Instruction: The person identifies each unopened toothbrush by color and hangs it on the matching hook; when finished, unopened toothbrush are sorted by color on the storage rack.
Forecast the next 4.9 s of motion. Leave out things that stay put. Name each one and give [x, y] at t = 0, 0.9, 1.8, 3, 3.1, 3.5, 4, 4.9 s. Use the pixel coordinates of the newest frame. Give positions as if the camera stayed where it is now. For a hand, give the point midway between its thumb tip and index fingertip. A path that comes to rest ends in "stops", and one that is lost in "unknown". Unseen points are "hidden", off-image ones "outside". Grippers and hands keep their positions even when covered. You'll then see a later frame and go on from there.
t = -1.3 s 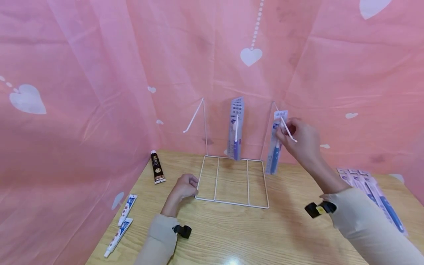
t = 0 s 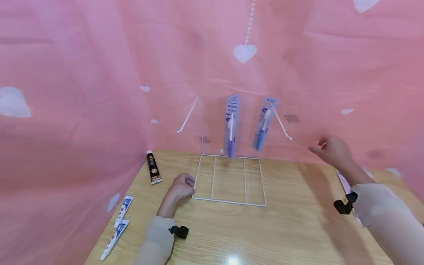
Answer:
packaged blue toothbrush: [346, 188] [350, 192] [351, 187] [311, 166] [307, 166] [295, 167] [277, 149] [265, 127]
right hand: [321, 147] [354, 180] [353, 169] [320, 153] [317, 154] [304, 154] [289, 142] [279, 125]

